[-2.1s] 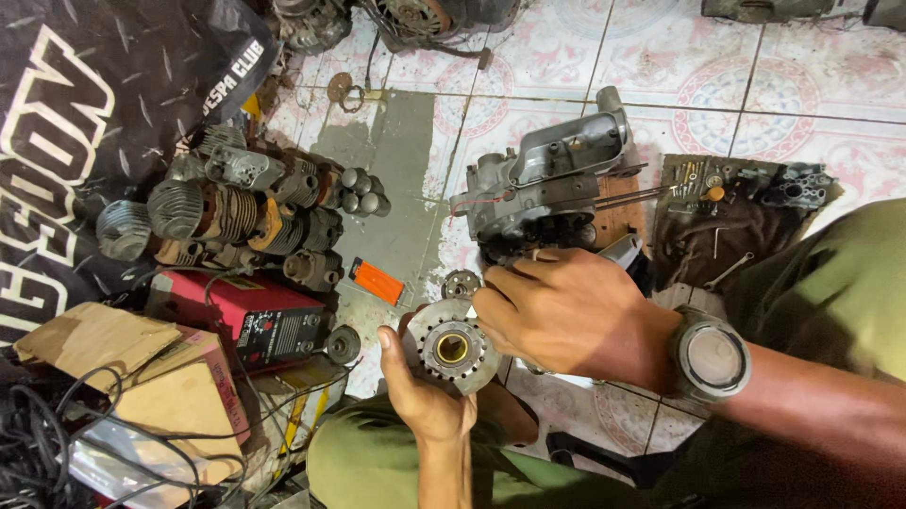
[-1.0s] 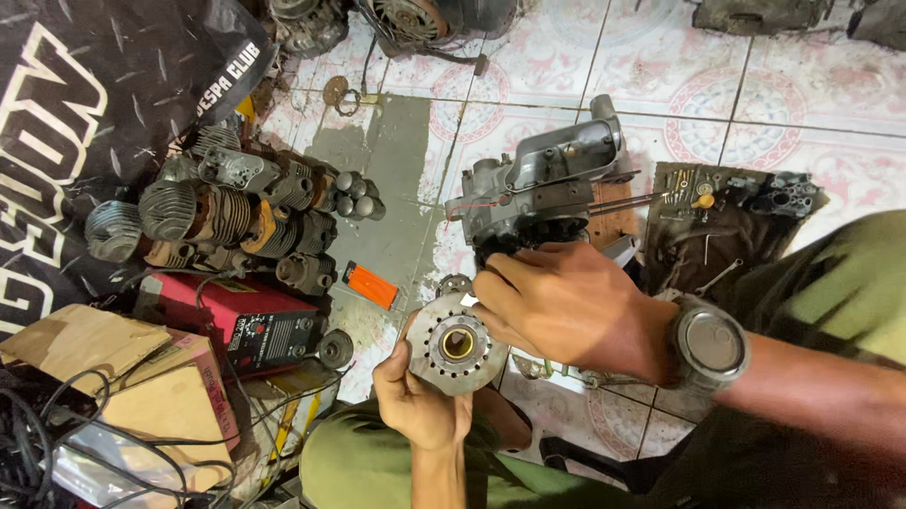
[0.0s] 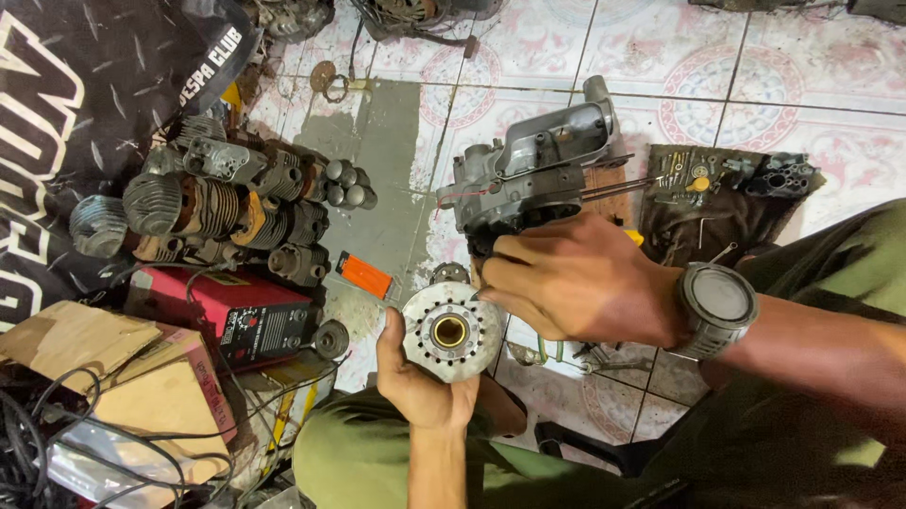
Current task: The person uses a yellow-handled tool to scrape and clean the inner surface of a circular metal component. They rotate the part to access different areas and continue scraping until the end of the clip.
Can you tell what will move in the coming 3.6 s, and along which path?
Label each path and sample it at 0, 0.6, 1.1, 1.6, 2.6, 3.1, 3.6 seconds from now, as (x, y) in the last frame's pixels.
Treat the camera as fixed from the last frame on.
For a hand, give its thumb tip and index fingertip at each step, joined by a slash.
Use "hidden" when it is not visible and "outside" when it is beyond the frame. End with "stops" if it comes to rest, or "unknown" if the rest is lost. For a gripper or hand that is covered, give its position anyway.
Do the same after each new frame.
round metal clutch plate with brass bushing: (450, 332) (439, 337) (440, 338) (438, 338) (437, 343) (432, 329) (434, 336)
yellow-handled utility knife: (561, 269) (560, 270) (559, 287) (561, 275) (561, 301) (558, 285) (559, 299)
left hand: (390, 322)/(435, 291) (383, 325)/(416, 294) (384, 327)/(415, 295) (380, 328)/(410, 297) (378, 335)/(415, 302) (375, 333)/(410, 301) (374, 328)/(403, 293)
right hand: (495, 306)/(509, 284) (503, 298)/(497, 310) (505, 316)/(496, 326) (518, 296)/(491, 297) (498, 330)/(489, 329) (499, 303)/(505, 322) (504, 304)/(504, 317)

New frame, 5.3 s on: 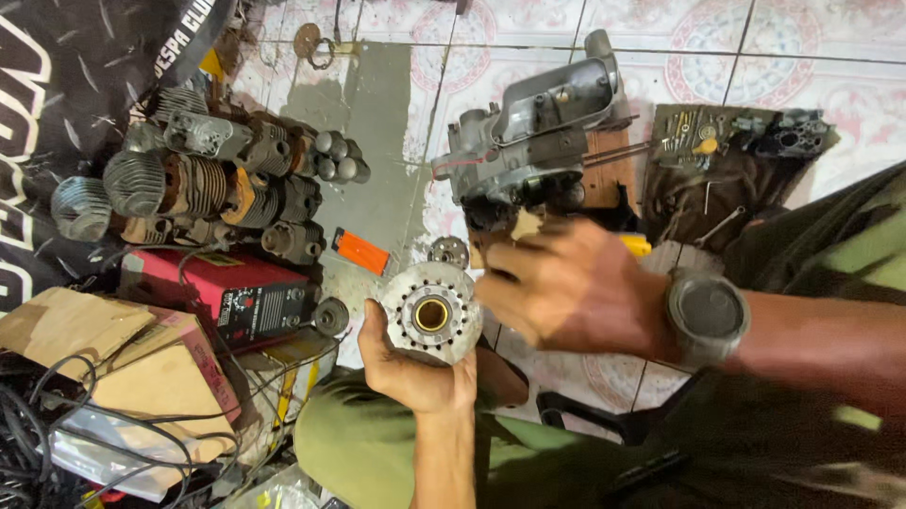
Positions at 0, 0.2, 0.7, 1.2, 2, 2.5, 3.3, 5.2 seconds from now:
round metal clutch plate with brass bushing: (432, 314) (429, 313) (427, 312) (429, 320) (432, 315) (434, 315) (438, 319) (451, 299)
left hand: (370, 317)/(399, 278) (368, 317)/(397, 283) (364, 319)/(390, 280) (366, 324)/(393, 282) (372, 322)/(400, 287) (369, 320)/(400, 279) (376, 322)/(409, 278) (391, 308)/(418, 260)
right hand: (485, 302)/(494, 301) (491, 293)/(501, 304) (492, 309)/(487, 300) (500, 290)/(509, 316) (492, 294)/(511, 304) (491, 293)/(514, 309) (502, 297)/(513, 310) (577, 272)/(613, 289)

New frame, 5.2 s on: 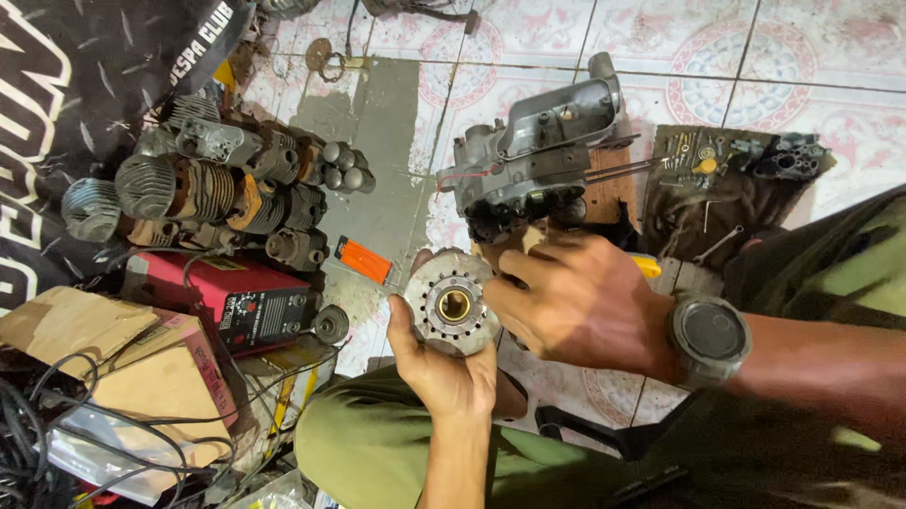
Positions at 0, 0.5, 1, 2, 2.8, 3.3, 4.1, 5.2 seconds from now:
round metal clutch plate with brass bushing: (454, 304) (455, 304) (451, 304) (452, 307) (455, 301) (462, 290) (472, 292) (472, 307)
yellow-handled utility knife: (571, 279) (568, 275) (562, 278) (562, 275) (548, 264) (549, 259) (558, 270) (559, 278)
left hand: (396, 311)/(423, 265) (395, 310)/(426, 266) (393, 308)/(420, 266) (394, 315)/(423, 268) (397, 313)/(423, 283) (405, 304)/(450, 260) (487, 335)/(473, 293) (495, 342)/(463, 286)
right hand: (578, 278)/(613, 296) (485, 303)/(507, 309) (490, 315)/(508, 315) (483, 303)/(500, 298) (495, 310)/(507, 306) (503, 319)/(511, 315) (500, 340)/(517, 323) (498, 351)/(509, 332)

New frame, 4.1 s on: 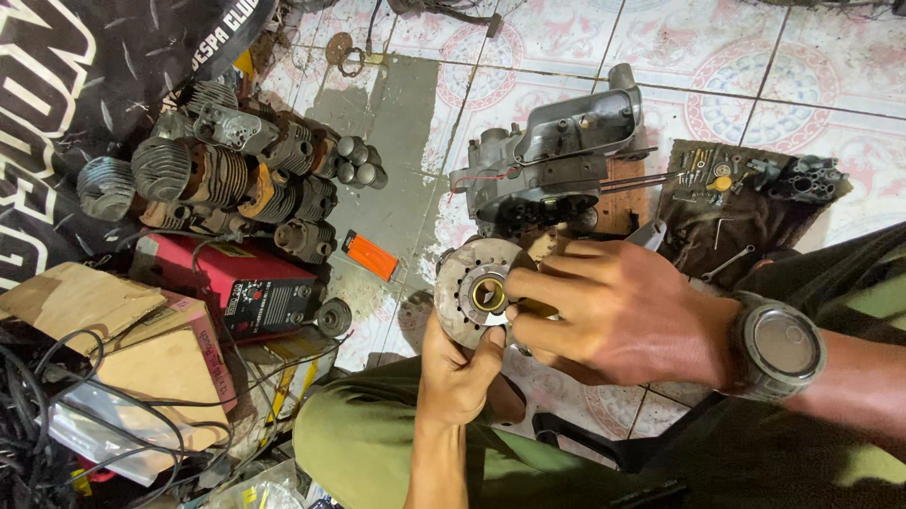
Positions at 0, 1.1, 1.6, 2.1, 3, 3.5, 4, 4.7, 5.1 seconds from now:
left hand: (499, 337)/(487, 294) (508, 345)/(478, 287) (479, 332)/(475, 289) (493, 342)/(495, 309) stops
right hand: (515, 342)/(532, 327) (513, 353)/(525, 336) (514, 322)/(535, 331) (505, 352)/(522, 335) (488, 352)/(508, 334) (494, 345)/(517, 336) (490, 344)/(518, 330) (489, 344)/(510, 328) (481, 342)/(506, 330)

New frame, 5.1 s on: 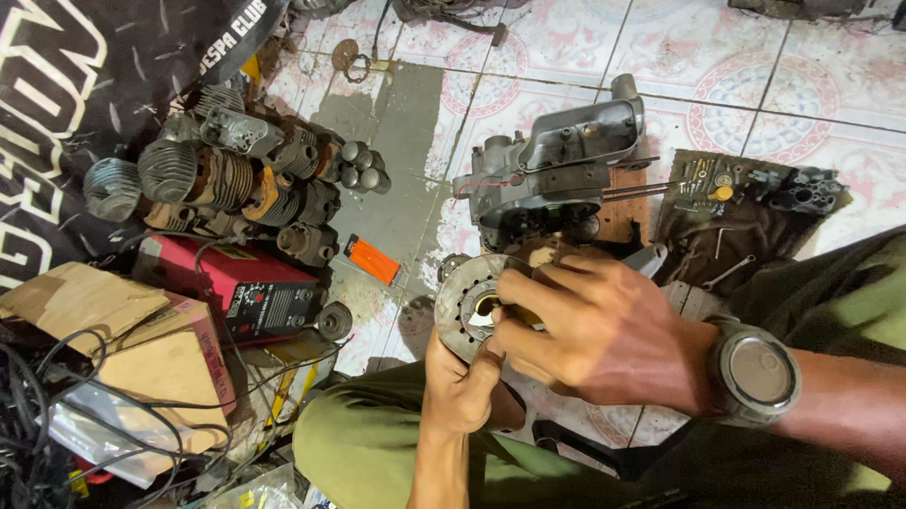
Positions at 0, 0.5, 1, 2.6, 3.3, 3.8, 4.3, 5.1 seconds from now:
yellow-handled utility knife: (571, 290) (575, 284) (580, 287) (558, 302) stops
left hand: (497, 341)/(500, 312) (498, 348)/(499, 311) (502, 344)/(504, 310) (425, 309)/(477, 255) (433, 311)/(483, 267) (434, 313)/(481, 273) (433, 313)/(480, 275) (434, 313)/(477, 280)
right hand: (489, 346)/(513, 334) (500, 340)/(514, 330) (505, 341)/(509, 329) (500, 313)/(499, 317) (579, 286)/(502, 285) (576, 300)/(509, 300) (500, 347)/(506, 346) (546, 309)/(503, 310)

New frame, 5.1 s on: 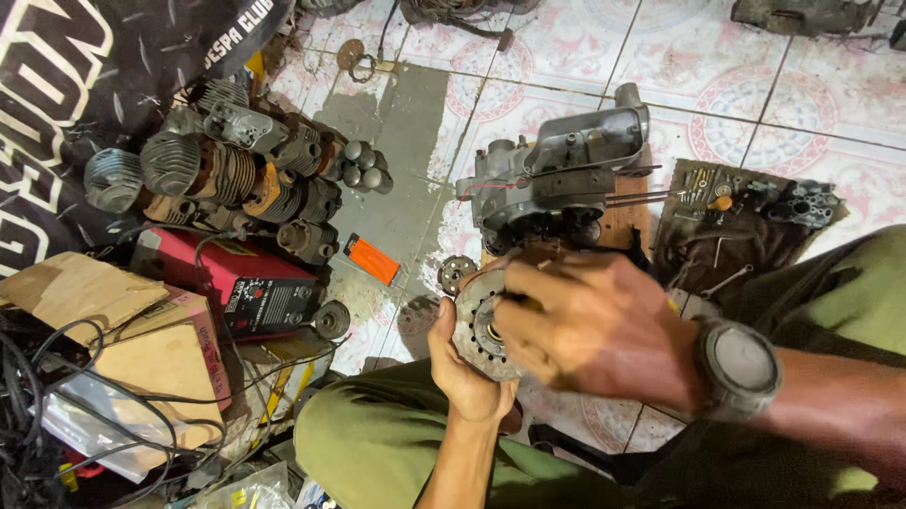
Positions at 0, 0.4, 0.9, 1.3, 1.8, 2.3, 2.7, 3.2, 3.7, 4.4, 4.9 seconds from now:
round metal clutch plate with brass bushing: (501, 325) (504, 323) (508, 329) (509, 329) (510, 331) (505, 329) (506, 333) (503, 333) (507, 332) (510, 332) (501, 305)
yellow-handled utility knife: (573, 310) (583, 304) (587, 320) (588, 316) (591, 313) (591, 306) (592, 307) (591, 315) (593, 316) (599, 312) (575, 289)
left hand: (446, 312)/(489, 281) (452, 312)/(492, 283) (455, 315)/(497, 282) (455, 312)/(493, 289) (458, 312)/(497, 297) (457, 311)/(498, 293) (457, 311)/(495, 299) (455, 310)/(494, 299) (456, 311)/(495, 294) (461, 308)/(501, 298) (438, 301)/(489, 261)
right hand: (564, 310)/(520, 310) (570, 317)/(525, 304) (511, 346)/(534, 335) (511, 336)/(533, 335) (518, 331)/(534, 333) (508, 340)/(533, 334) (511, 343)/(537, 338) (515, 336)/(536, 336) (518, 341)/(537, 339) (522, 330)/(542, 334) (527, 297)/(515, 282)

